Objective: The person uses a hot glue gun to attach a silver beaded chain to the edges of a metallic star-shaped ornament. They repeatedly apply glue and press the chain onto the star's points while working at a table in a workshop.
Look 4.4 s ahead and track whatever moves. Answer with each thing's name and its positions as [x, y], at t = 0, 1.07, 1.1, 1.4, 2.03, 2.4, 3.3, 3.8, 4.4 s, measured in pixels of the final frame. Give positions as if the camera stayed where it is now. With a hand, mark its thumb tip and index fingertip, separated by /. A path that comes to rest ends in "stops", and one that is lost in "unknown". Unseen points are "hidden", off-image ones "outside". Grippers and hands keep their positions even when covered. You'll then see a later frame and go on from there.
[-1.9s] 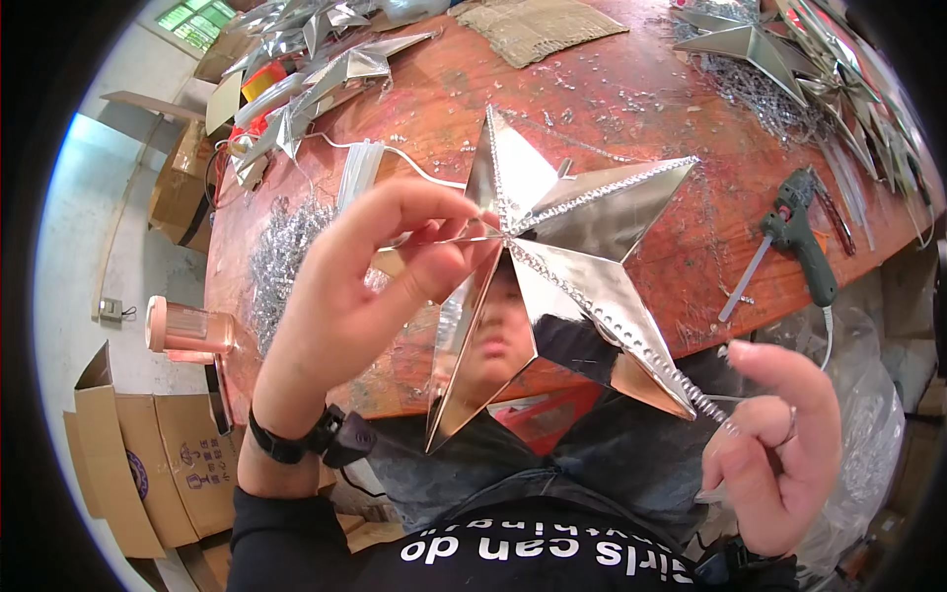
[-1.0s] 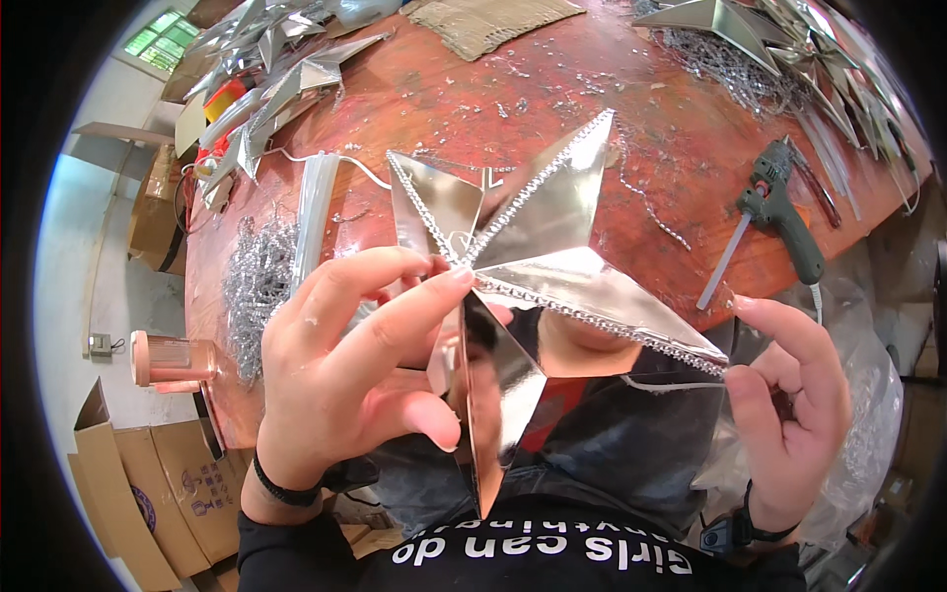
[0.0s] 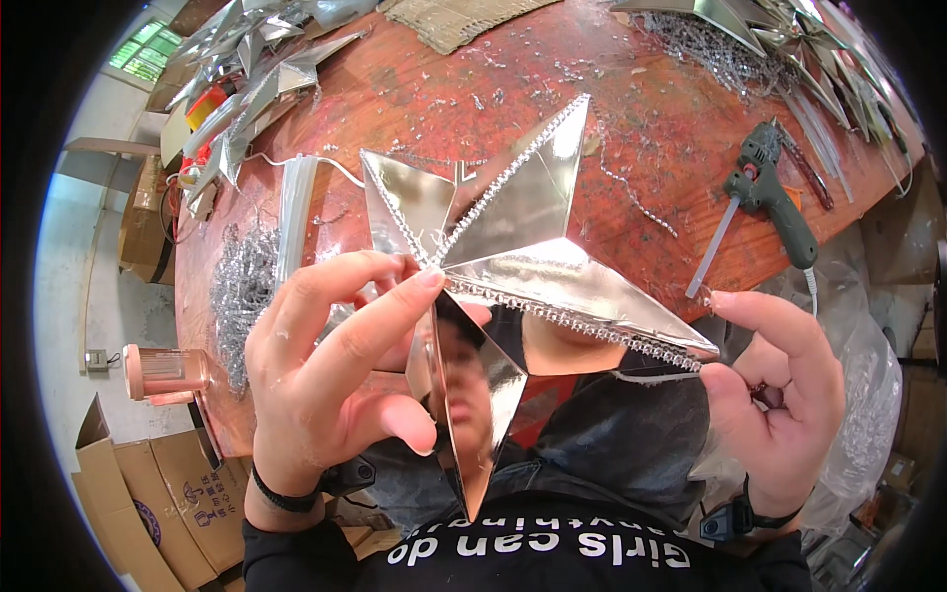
metallic star ornament: [440, 272] [436, 273] [435, 274] [449, 267] [451, 261] [456, 257] [453, 265] [456, 264] [462, 265]
dark green hot glue gun: [764, 189] [764, 189] [764, 189] [764, 189] [764, 189] [764, 189] [851, 171] [900, 221] [785, 310]
silver beaded chain: [577, 320] [581, 313] [579, 312] [579, 312] [579, 310] [586, 304] [599, 288] stops
left hand: [452, 453]/[418, 286] [453, 446]/[416, 277] [454, 445]/[415, 277] [442, 444]/[411, 275] [442, 377]/[423, 271] [334, 283]/[334, 221] [416, 276]/[376, 157] [414, 276]/[396, 182] [255, 215]/[257, 179]
right hand: [711, 371]/[726, 296] [724, 337]/[723, 292] [721, 339]/[722, 294] [727, 345]/[721, 320] [724, 347]/[719, 330] [691, 372]/[696, 342] [847, 203]/[849, 179] [880, 285]/[889, 230] [777, 501]/[798, 278]

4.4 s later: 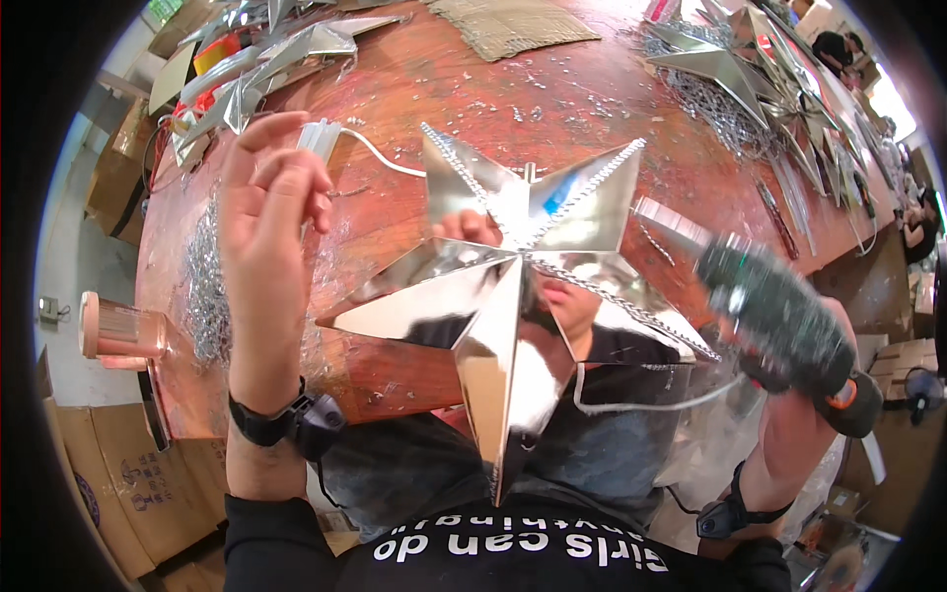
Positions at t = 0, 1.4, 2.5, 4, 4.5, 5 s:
dark green hot glue gun: [777, 318] [621, 342] [624, 469] [785, 474] [740, 215] [738, 219]
left hand: [298, 160]/[308, 123] [350, 200]/[346, 142] [337, 193]/[339, 131] [369, 248]/[380, 203] [269, 274]/[249, 230] [225, 204]/[232, 208]
right hand: [798, 425]/[781, 300] [753, 524]/[735, 332] [656, 563]/[716, 426] [812, 484]/[796, 404] [765, 246]/[767, 214] [833, 287]/[826, 268]

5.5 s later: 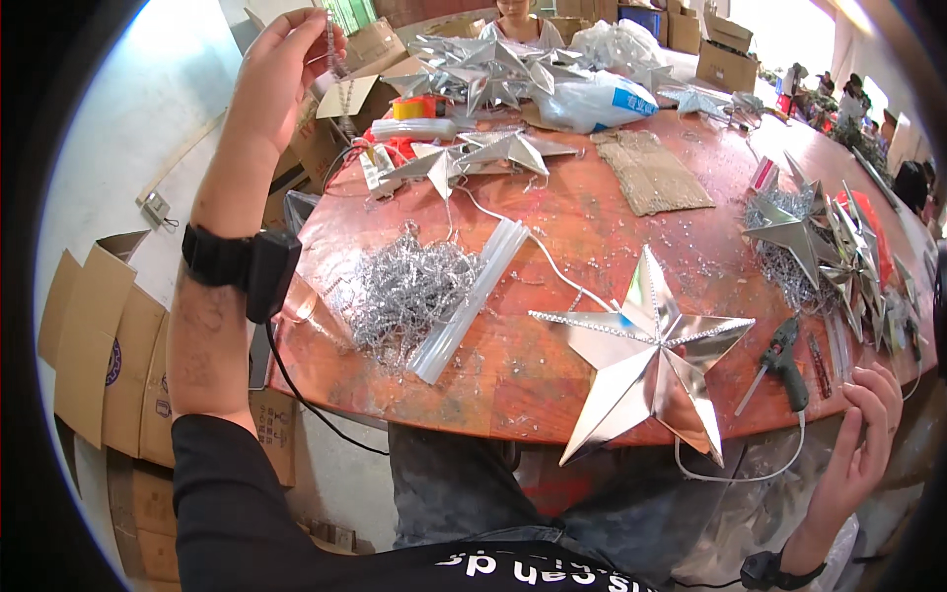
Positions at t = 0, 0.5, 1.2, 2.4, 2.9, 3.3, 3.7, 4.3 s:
silver beaded chain: [339, 81] [626, 507] [702, 468] [691, 427] [691, 425] [676, 434] [695, 413] [693, 410]
left hand: [310, 21]/[323, 18] [733, 424]/[745, 273] [649, 435]/[661, 417] [647, 349]/[674, 313] [656, 350]/[670, 319] [634, 368]/[642, 319] [624, 433]/[642, 351] [627, 429]/[637, 348]
right hand: [857, 410]/[852, 394] [830, 443]/[739, 300] [717, 504]/[732, 492] [725, 516]/[733, 522] [735, 506]/[739, 516] [745, 501]/[747, 510] [756, 477]/[753, 491] [751, 471]/[750, 483]

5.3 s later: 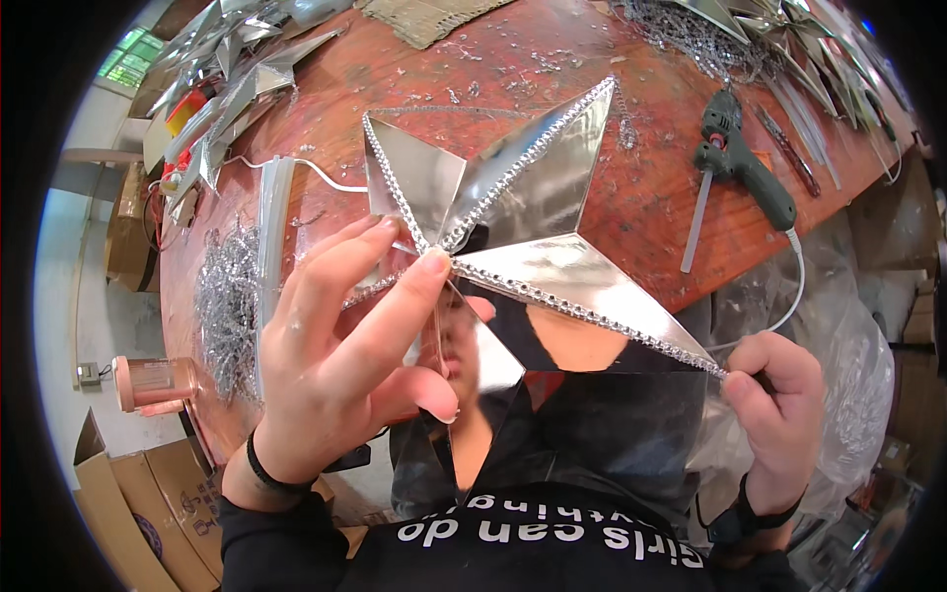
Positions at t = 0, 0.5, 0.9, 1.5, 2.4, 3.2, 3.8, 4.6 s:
metallic star ornament: [445, 260] [445, 256] [450, 257] [420, 267] [440, 267] stops
dark green hot glue gun: [735, 157] [735, 157] [735, 157] [735, 157] [874, 91] [594, 353] [630, 404] [640, 488]
silver beaded chain: [589, 315] [583, 302] [506, 256] [624, 275] stops
left hand: [465, 403]/[428, 261] [473, 391]/[410, 259] [486, 400]/[381, 291] [424, 404]/[322, 239] [319, 224]/[332, 221] [309, 218]/[317, 218] [308, 229]/[284, 247] [289, 213]/[299, 219]
right hand: [725, 383]/[736, 392] [744, 348]/[740, 319] [568, 323]/[522, 265] [693, 250]/[707, 135] [886, 197]/[841, 133] [644, 498]/[719, 307] outside/[746, 340] [659, 549]/[739, 414]

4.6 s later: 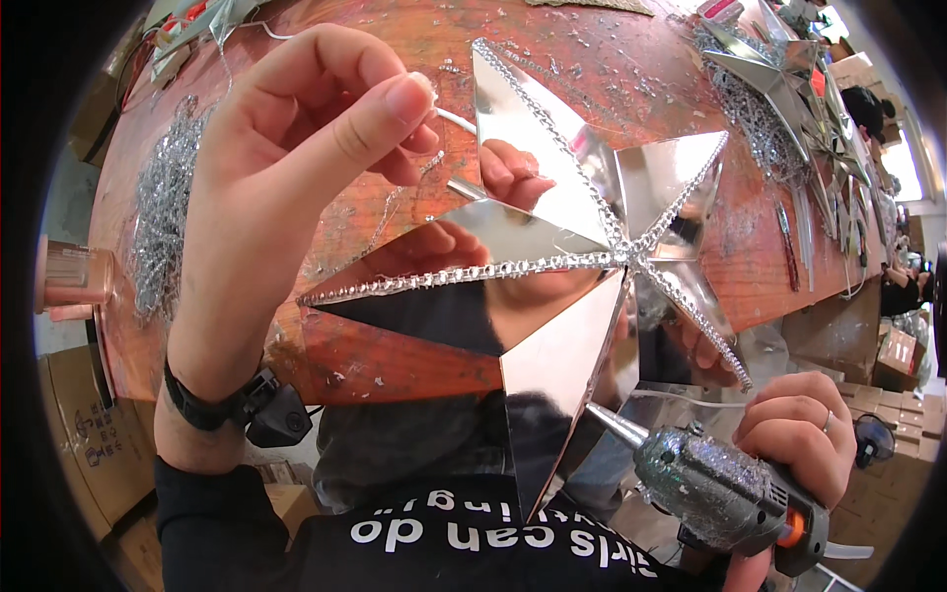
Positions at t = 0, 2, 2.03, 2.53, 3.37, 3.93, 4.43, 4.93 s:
dark green hot glue gun: [721, 493] [761, 260] stops
silver beaded chain: hidden hidden hidden hidden hidden outside [682, 444] [641, 568]
left hand: [407, 83]/[403, 100] [418, 95]/[408, 91] [416, 93]/[402, 88] [227, 196]/[222, 185] unknown
right hand: [708, 544]/[756, 445] [772, 302]/[794, 266] [781, 312]/[804, 277] [824, 384]/[834, 357] [913, 427]/[937, 354] outside [815, 465]/[781, 477] [695, 569]/[694, 558]

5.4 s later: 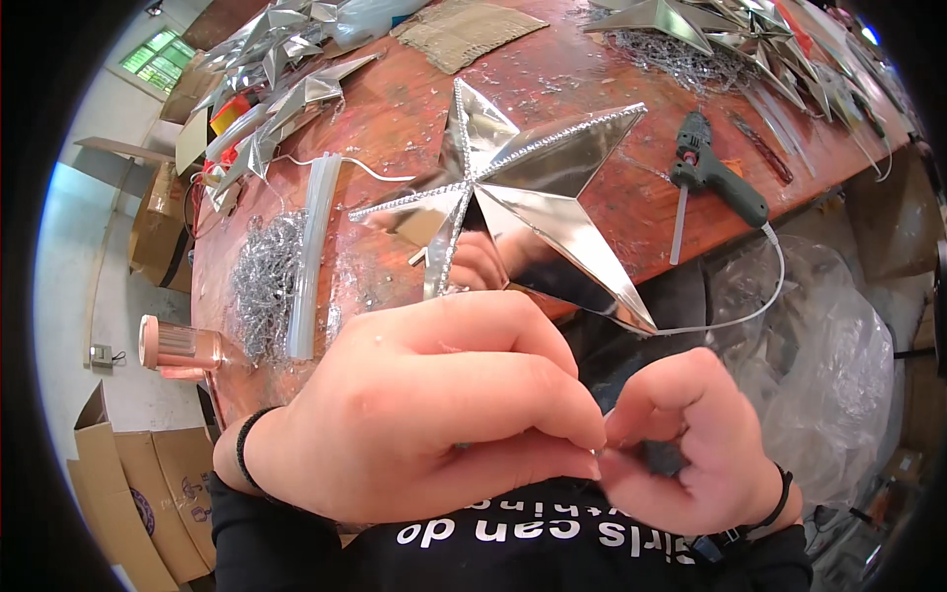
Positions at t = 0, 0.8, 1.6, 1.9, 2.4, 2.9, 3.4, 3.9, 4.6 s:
silver beaded chain: [599, 451] [625, 379] [635, 396] [628, 368] [567, 286] [580, 265] [592, 292] [572, 273] [562, 272]
left hand: [567, 473]/[588, 436] [587, 413]/[596, 328] [585, 403]/[603, 307] [583, 371]/[558, 254] [410, 243]/[383, 188] [448, 212]/[454, 144] [432, 187]/[443, 171] [475, 299]/[467, 202] [479, 289]/[460, 197]
right hand: [592, 475]/[617, 411] [619, 433]/[648, 389] [628, 428]/[650, 396] [682, 397]/[699, 319] [751, 376]/[756, 331] [745, 397]/[745, 401] [745, 388]/[733, 389] [712, 409]/[684, 374] [682, 445]/[672, 367]

